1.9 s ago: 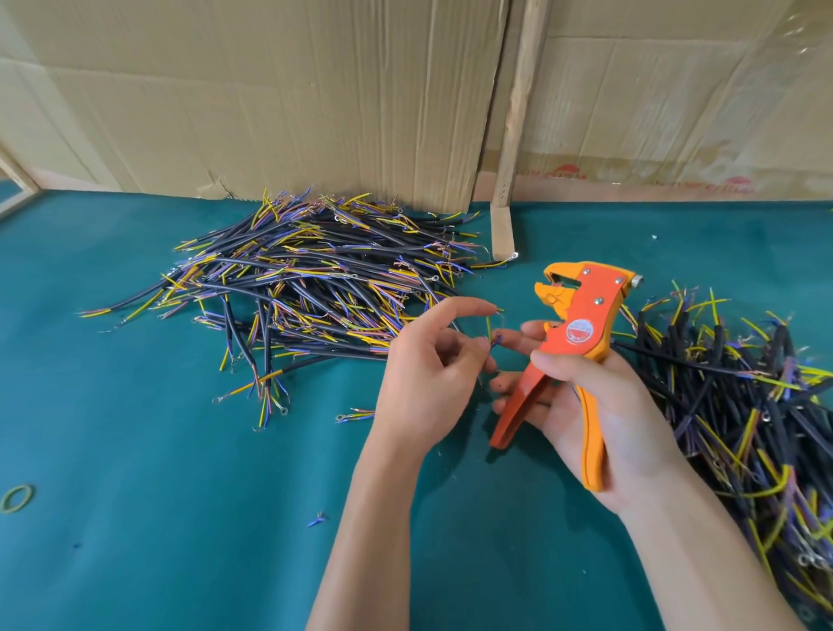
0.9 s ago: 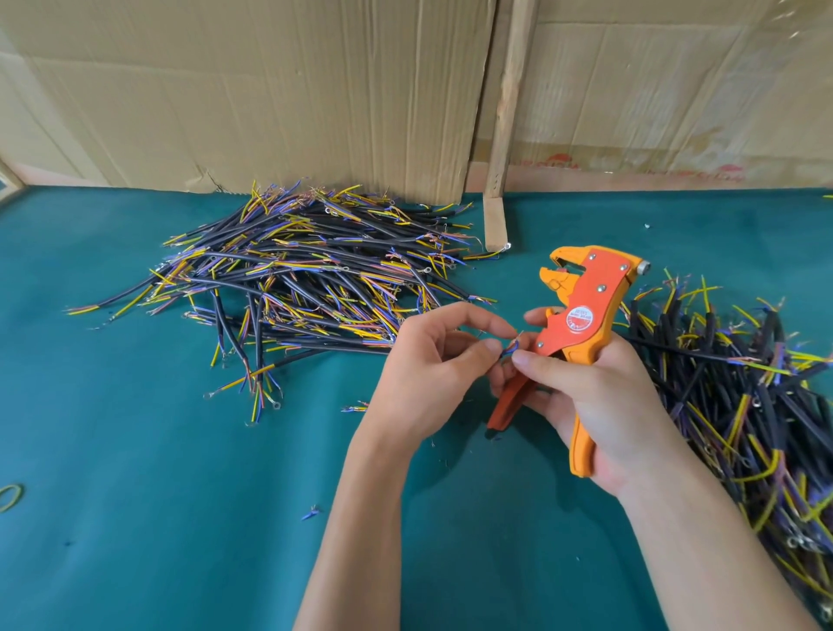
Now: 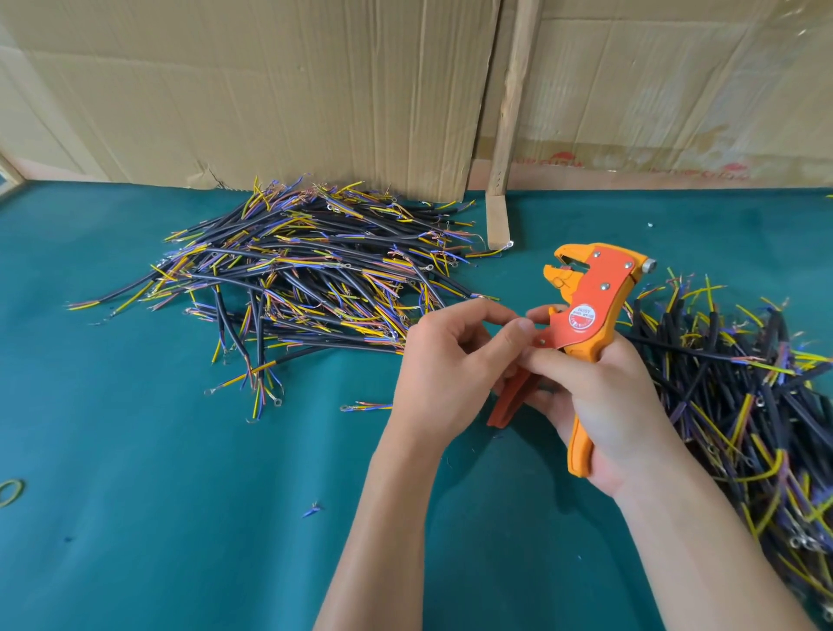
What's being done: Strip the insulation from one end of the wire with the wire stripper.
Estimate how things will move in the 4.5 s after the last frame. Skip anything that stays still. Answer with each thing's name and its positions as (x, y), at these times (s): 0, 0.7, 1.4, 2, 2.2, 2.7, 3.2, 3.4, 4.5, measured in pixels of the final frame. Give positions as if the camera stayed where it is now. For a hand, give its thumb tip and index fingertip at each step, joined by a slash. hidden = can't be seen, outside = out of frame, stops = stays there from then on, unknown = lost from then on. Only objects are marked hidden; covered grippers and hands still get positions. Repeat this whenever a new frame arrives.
orange wire stripper: (582, 317) (585, 320) (585, 320) (586, 324) (545, 340) (543, 351) stops
black cable with colored leads: (449, 375) (450, 377) (448, 375) (421, 354) (414, 348) (410, 352) stops
left hand: (526, 321)/(523, 337) (504, 333)/(539, 314) (501, 333)/(524, 335) (468, 322)/(482, 314) (451, 312)/(468, 305) (451, 321)/(469, 309) stops
right hand: (513, 348)/(521, 319) (522, 349)/(528, 316) (525, 344)/(526, 317) (545, 352)/(523, 327) (507, 383)/(479, 359) (505, 399)/(477, 379) (498, 406)/(481, 391) (496, 400)/(479, 386) (494, 400)/(478, 386)

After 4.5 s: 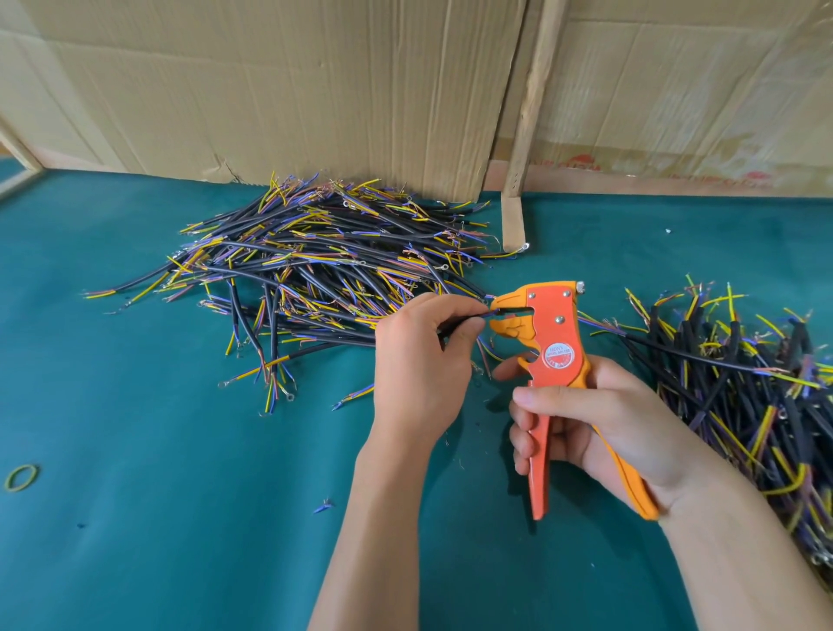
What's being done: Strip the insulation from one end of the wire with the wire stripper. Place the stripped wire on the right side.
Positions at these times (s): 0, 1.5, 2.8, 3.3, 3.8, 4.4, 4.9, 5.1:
orange wire stripper: (558, 358) (559, 354) (582, 336) (584, 339) (593, 339) (650, 330) (621, 329) (602, 330)
black cable with colored leads: (422, 351) (422, 350) (423, 350) (510, 336) hidden hidden hidden hidden
black cable with colored leads: hidden hidden hidden hidden hidden hidden (361, 319) (441, 340)
left hand: (473, 322)/(485, 310) (475, 326)/(487, 308) (473, 320)/(482, 308) (564, 293)/(577, 281) (458, 259)/(460, 254) (372, 282)/(350, 283) (395, 312)/(396, 336) (458, 316)/(454, 338)
right hand: (512, 403)/(494, 389) (508, 386)/(491, 386) (527, 358)/(500, 346) (535, 360)/(522, 360) (587, 321)/(537, 324) (605, 329)/(609, 311) (577, 331)/(569, 315) (566, 338)/(539, 323)

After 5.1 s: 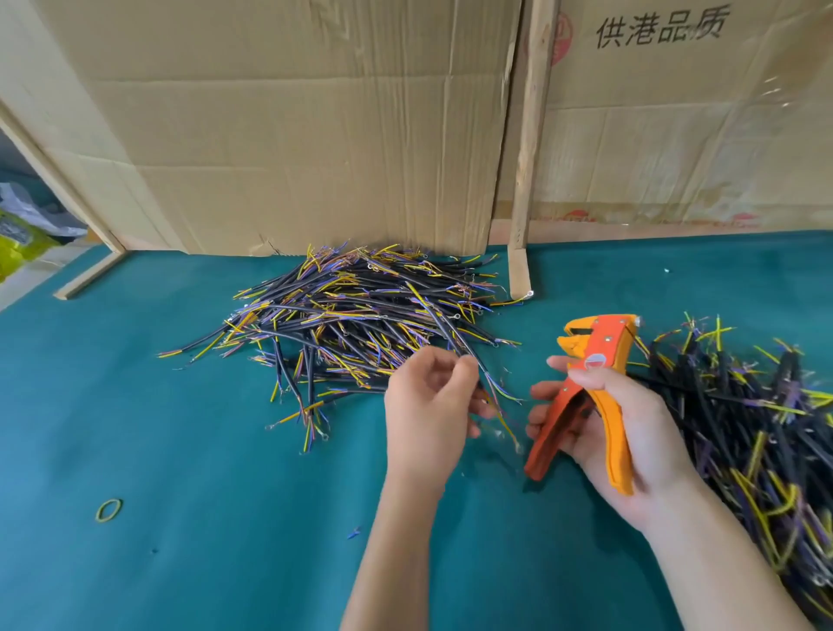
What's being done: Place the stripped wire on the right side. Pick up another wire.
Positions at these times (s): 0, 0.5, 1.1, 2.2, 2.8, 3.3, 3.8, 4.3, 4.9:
orange wire stripper: (595, 367) (584, 362) (581, 365) (576, 365) (540, 385) (561, 369) (441, 438) (507, 389) (541, 381)
black cable with colored leads: (453, 381) (471, 348) (545, 355) (543, 361) (474, 367) (433, 358) (321, 359) (379, 411) (427, 396)
left hand: (467, 360)/(464, 379) (466, 336)/(466, 351) (517, 368)/(542, 363) (493, 350)/(509, 347) (440, 324)/(446, 335) (386, 329)/(384, 339) (270, 367)/(271, 380) (369, 341)/(373, 347) (462, 358)/(464, 369)
right hand: (563, 375)/(541, 362) (554, 383)/(531, 358) (551, 383)/(520, 360) (562, 399)/(508, 361) (537, 418)/(490, 397) (550, 398)/(505, 366) (422, 507)/(395, 464) (487, 449)/(464, 397) (524, 439)/(495, 386)

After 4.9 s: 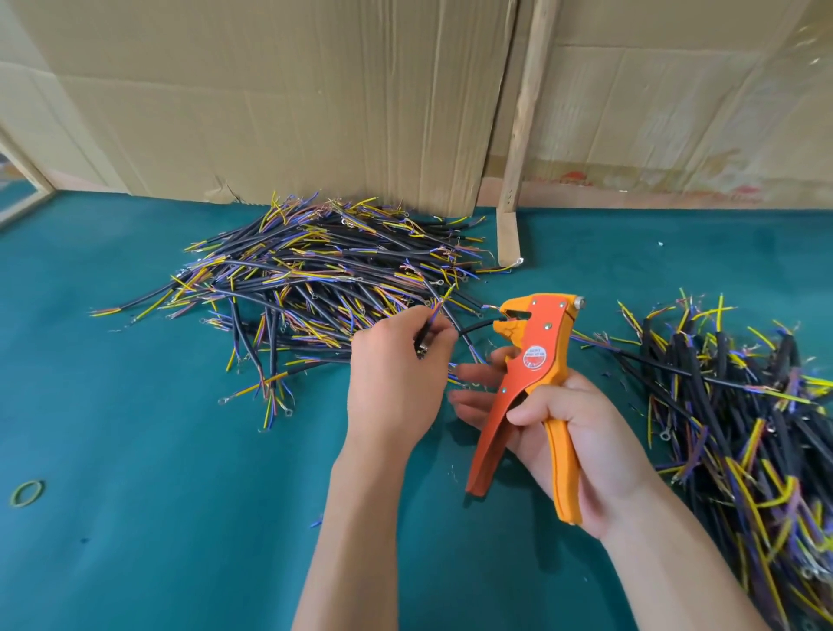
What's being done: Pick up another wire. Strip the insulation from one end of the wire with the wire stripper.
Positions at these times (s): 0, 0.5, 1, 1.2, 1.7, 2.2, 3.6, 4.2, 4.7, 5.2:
orange wire stripper: (534, 359) (506, 375) (594, 342) (611, 338) (606, 339) (608, 339) (592, 341) (537, 371) stops
black cable with colored leads: (404, 371) (266, 372) (445, 361) (459, 374) (459, 383) (454, 388) (436, 377) (425, 371) stops
left hand: (444, 330)/(447, 342) (249, 314)/(199, 298) (478, 338)/(507, 328) (488, 351)/(514, 333) (491, 352)/(507, 337) (494, 355)/(503, 344) (474, 322)/(482, 336) (457, 310)/(463, 323) (457, 316)/(465, 328) (459, 319)/(469, 330)
right hand: (512, 423)/(481, 362) (487, 439)/(447, 377) (575, 368)/(531, 324) (585, 361)/(557, 318) (581, 358)/(547, 318) (579, 364)/(550, 315) (563, 366)/(533, 327) (491, 403)/(462, 370) (490, 398)/(463, 377) (489, 393)/(463, 381)

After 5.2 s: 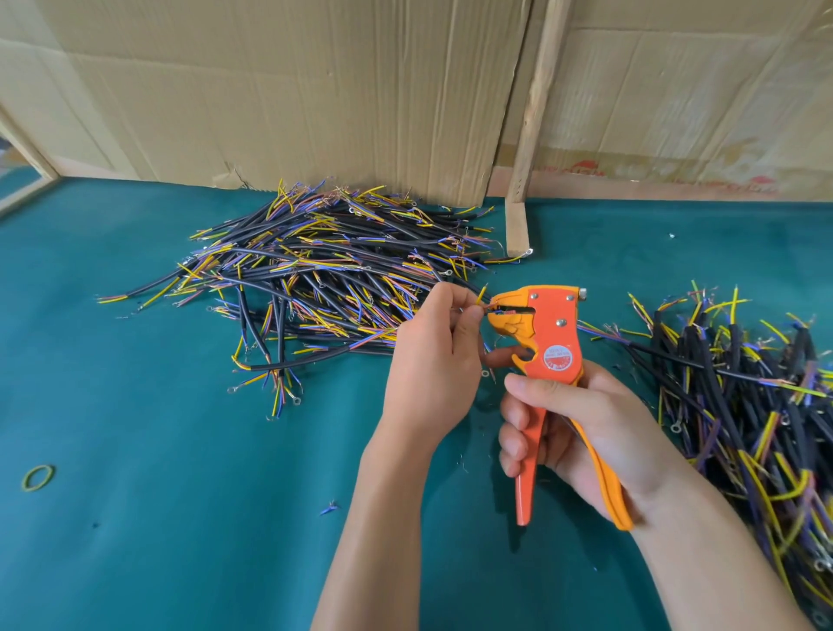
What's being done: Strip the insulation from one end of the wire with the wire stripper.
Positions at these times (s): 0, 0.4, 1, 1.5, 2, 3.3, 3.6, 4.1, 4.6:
orange wire stripper: (557, 359) (559, 358) (582, 343) (564, 336) (541, 353) (551, 345) (553, 345) (560, 337) (624, 325)
left hand: (471, 309)/(481, 320) (470, 308)/(479, 317) (468, 310)/(473, 312) (455, 311)/(464, 306) (454, 305)/(466, 298) (462, 306)/(473, 299) (465, 308)/(474, 301) (464, 318)/(478, 303) (494, 344)/(522, 337)
right hand: (502, 383)/(475, 371) (501, 382)/(478, 373) (525, 372)/(511, 347) (550, 400)/(513, 331) (513, 415)/(493, 371) (505, 388)/(482, 374) (504, 379)/(497, 380) (501, 377)/(508, 375) (567, 353)/(554, 324)

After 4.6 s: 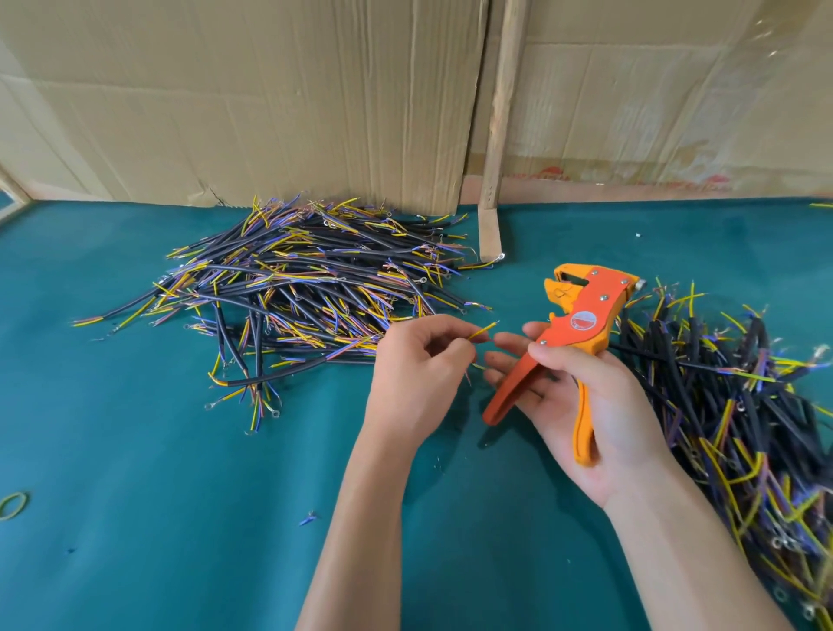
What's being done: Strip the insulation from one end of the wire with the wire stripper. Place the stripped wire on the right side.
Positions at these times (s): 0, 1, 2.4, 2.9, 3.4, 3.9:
orange wire stripper: (583, 323) (553, 334) (590, 331) (525, 341) (529, 349) (546, 336)
black cable with colored leads: (419, 375) (383, 372) hidden hidden hidden hidden
black cable with colored leads: hidden hidden (320, 353) (444, 364) (431, 360) (415, 348)
left hand: (463, 348)/(490, 339) (416, 317)/(432, 304) (317, 356)/(322, 351) (456, 333)/(450, 328) (429, 323)/(415, 326) (371, 313)/(328, 316)
right hand: (530, 352)/(520, 325) (512, 367)/(490, 348) (543, 353)/(527, 330) (496, 381)/(459, 367) (505, 396)/(466, 381) (535, 382)/(467, 358)

